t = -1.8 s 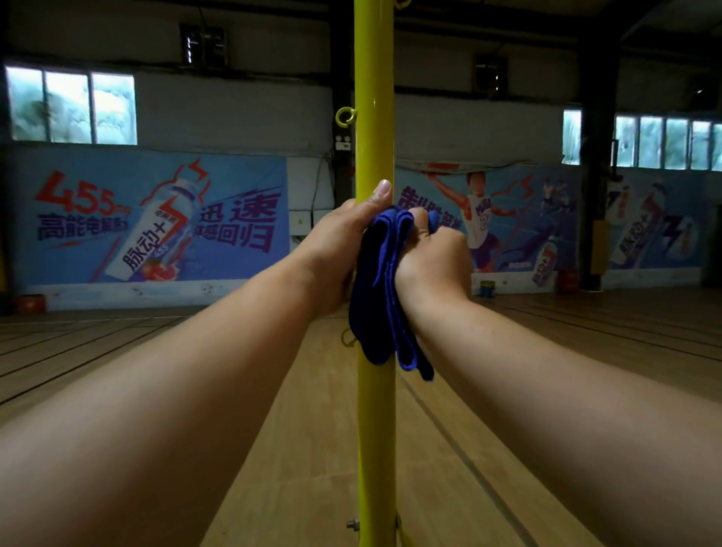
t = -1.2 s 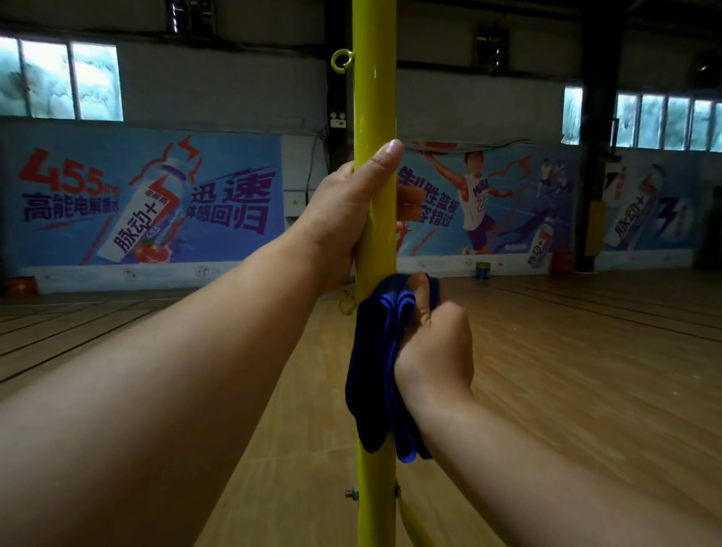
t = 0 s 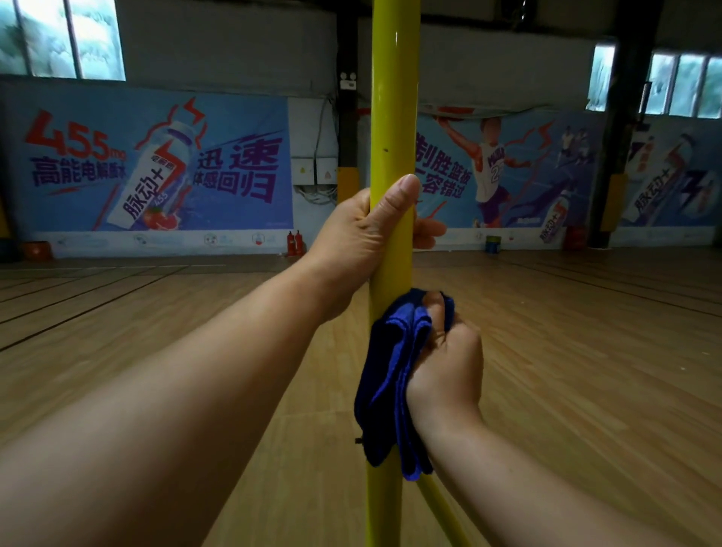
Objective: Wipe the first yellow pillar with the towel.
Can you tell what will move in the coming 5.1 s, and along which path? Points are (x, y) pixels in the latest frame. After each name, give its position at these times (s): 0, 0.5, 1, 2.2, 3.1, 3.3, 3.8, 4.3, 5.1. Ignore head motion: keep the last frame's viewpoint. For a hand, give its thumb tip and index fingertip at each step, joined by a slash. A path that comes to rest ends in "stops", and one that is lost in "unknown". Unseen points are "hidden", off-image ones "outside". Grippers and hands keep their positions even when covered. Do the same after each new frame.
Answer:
blue towel: (390, 381) (394, 317) (390, 387) (387, 402) (396, 406) (400, 457) (379, 543) outside outside
left hand: (408, 175)/(415, 203) (406, 175)/(419, 205) (402, 178)/(412, 205) (404, 185)/(409, 211) (404, 293)/(415, 288) (402, 292)/(409, 278) (386, 284)/(405, 303) (386, 289)/(407, 314) (392, 327)/(411, 367)
right hand: (436, 289)/(407, 334) (445, 226)/(417, 273) (437, 299)/(411, 345) (437, 316)/(407, 359) (451, 330)/(429, 353) (446, 386)/(431, 405) (414, 496)/(404, 482) (424, 518)/(405, 512) (411, 497)/(382, 497)

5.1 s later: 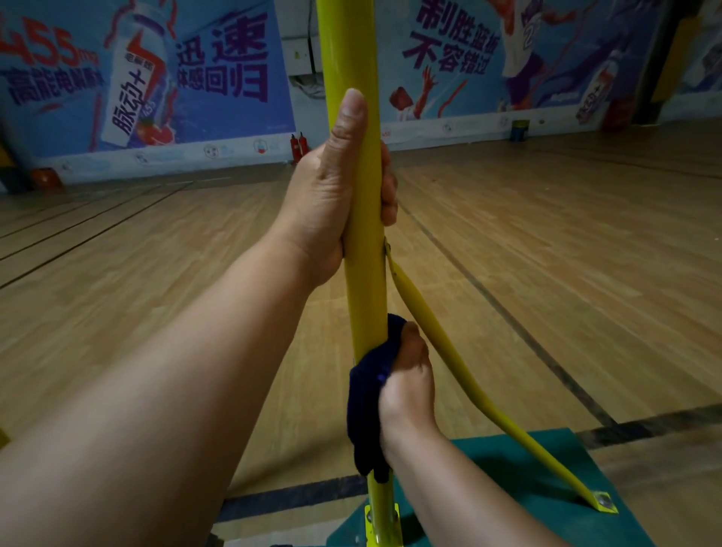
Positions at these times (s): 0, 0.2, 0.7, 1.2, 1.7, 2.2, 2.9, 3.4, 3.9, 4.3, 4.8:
blue towel: (368, 397) (360, 391) (360, 392) (348, 360) (353, 393) (345, 362) (357, 370) (362, 416) (361, 401) (362, 427) (360, 397)
left hand: (359, 102)/(389, 165) (360, 102)/(390, 164) (364, 101)/(388, 163) (362, 106)/(389, 166) (376, 122)/(388, 158) (388, 134)/(385, 164) (387, 203)/(386, 217) (384, 213)/(384, 216) (373, 302)/(382, 289) (376, 300)/(380, 287) (375, 301)/(382, 300)
right hand: (403, 324)/(375, 328) (391, 330)/(363, 318) (340, 369)/(360, 331) (344, 313)/(360, 301) (349, 349)/(360, 334) (351, 308)/(361, 314) (349, 316)/(354, 319) (348, 374)/(355, 348) (349, 346)/(358, 334) (349, 381)/(359, 360) (353, 338)/(358, 331)

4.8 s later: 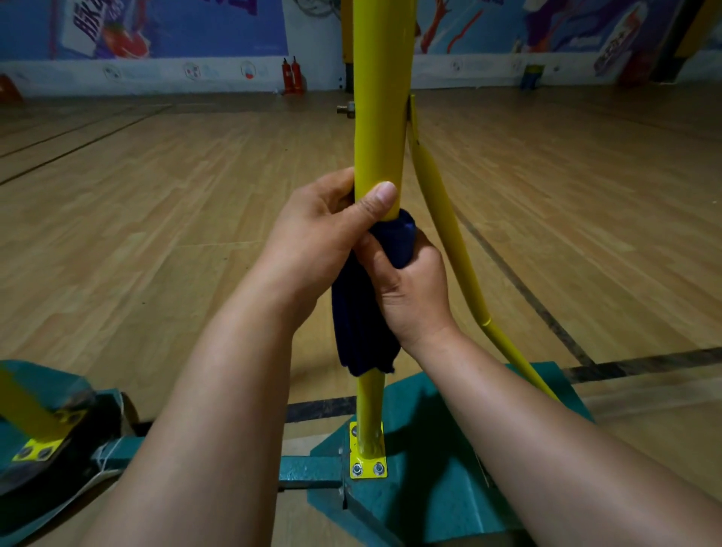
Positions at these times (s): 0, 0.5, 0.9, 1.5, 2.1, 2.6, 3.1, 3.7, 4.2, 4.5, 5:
blue towel: (361, 302) (362, 338) (362, 304) (361, 356) (363, 343) (363, 367) (365, 360) (369, 384) (367, 387) (366, 400) (364, 378)
left hand: (389, 187)/(394, 193) (388, 190)/(394, 185) (391, 190)/(393, 195) (410, 245)/(392, 230) (409, 243)/(390, 233) (414, 245)/(392, 233) (408, 279)/(386, 238) (410, 300)/(390, 269) (407, 307)/(391, 274) (406, 310)/(392, 280) (406, 307)/(396, 275)
right hand: (358, 232)/(362, 234) (351, 286)/(362, 273) (356, 232)/(362, 238) (345, 310)/(363, 298) (349, 291)/(364, 278) (344, 318)/(361, 303) (349, 307)/(363, 287) (346, 341)/(363, 316) (345, 350)/(364, 321) (344, 371)/(364, 346) (345, 328)/(362, 307)

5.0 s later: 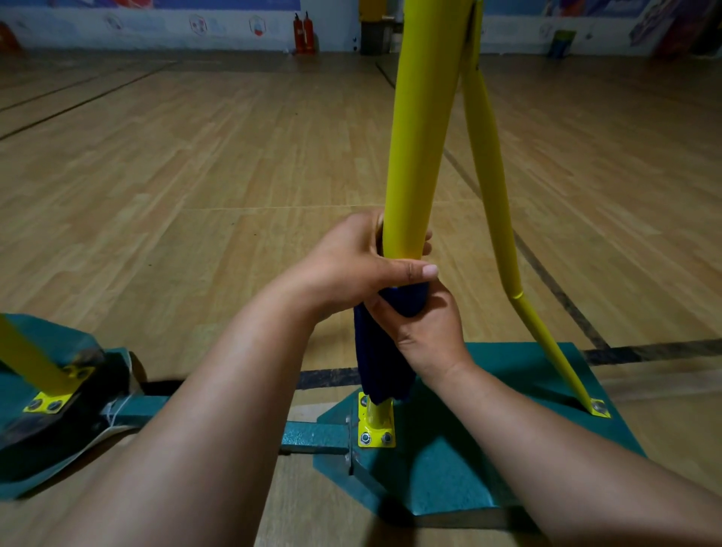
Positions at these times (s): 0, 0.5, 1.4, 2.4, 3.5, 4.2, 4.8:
blue towel: (381, 344) (378, 371) (376, 374) (378, 391) (376, 373) (376, 378) (378, 405)
left hand: (434, 269)/(423, 235) (432, 268)/(421, 237) (431, 270)/(424, 238) (432, 287)/(420, 253) (431, 283)/(417, 265) (432, 285)/(416, 268) (428, 295)/(414, 287)
right hand: (364, 291)/(381, 270) (355, 343)/(375, 315) (355, 345)/(380, 321) (355, 364)/(379, 340) (355, 343)/(377, 319) (355, 342)/(381, 322) (353, 381)/(374, 354)

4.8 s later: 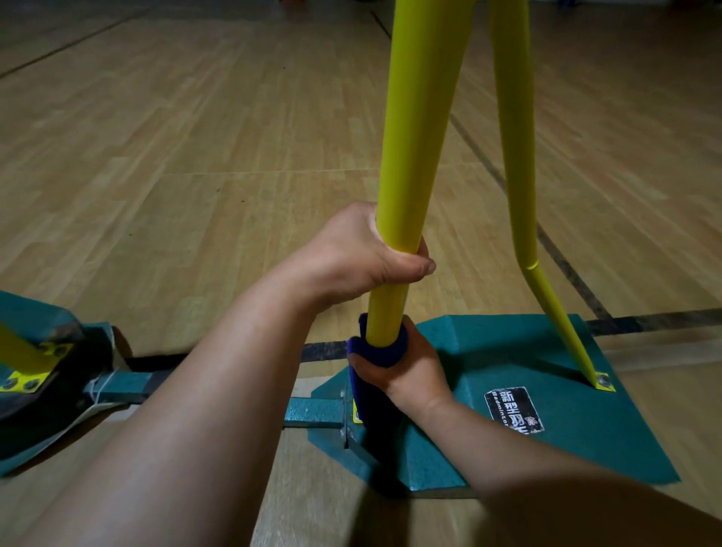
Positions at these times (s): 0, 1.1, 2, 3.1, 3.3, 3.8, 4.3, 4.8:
blue towel: (375, 383) (372, 383) (376, 376) (382, 417) (379, 422) (384, 440) (375, 428) (379, 447)
left hand: (431, 266)/(415, 257) (428, 271)/(414, 261) (423, 290)/(411, 281) (416, 309)/(404, 303) stops
right hand: (347, 359)/(370, 329) (346, 354)/(369, 320) (349, 344)/(377, 320) (346, 376)/(384, 362) (347, 376)/(382, 370) (352, 396)/(383, 375) (347, 368)/(384, 366) (349, 390)/(392, 381)

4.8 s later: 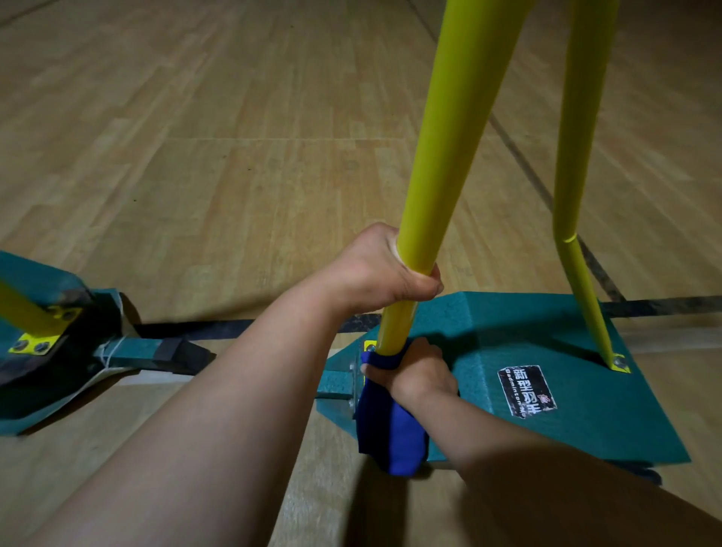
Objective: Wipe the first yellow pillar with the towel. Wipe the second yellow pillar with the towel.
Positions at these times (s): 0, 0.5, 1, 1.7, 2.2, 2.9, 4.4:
blue towel: (389, 420) (394, 386) (381, 410) (304, 401) (187, 316) hidden hidden
left hand: (436, 287)/(428, 279) (432, 293)/(428, 280) (432, 294)/(431, 283) (263, 288)/(272, 277) (149, 256)/(182, 198) unknown
right hand: (361, 364)/(404, 356) (362, 327)/(403, 310) (358, 358)/(391, 357) (294, 356)/(311, 352) (151, 280)/(210, 244) unknown

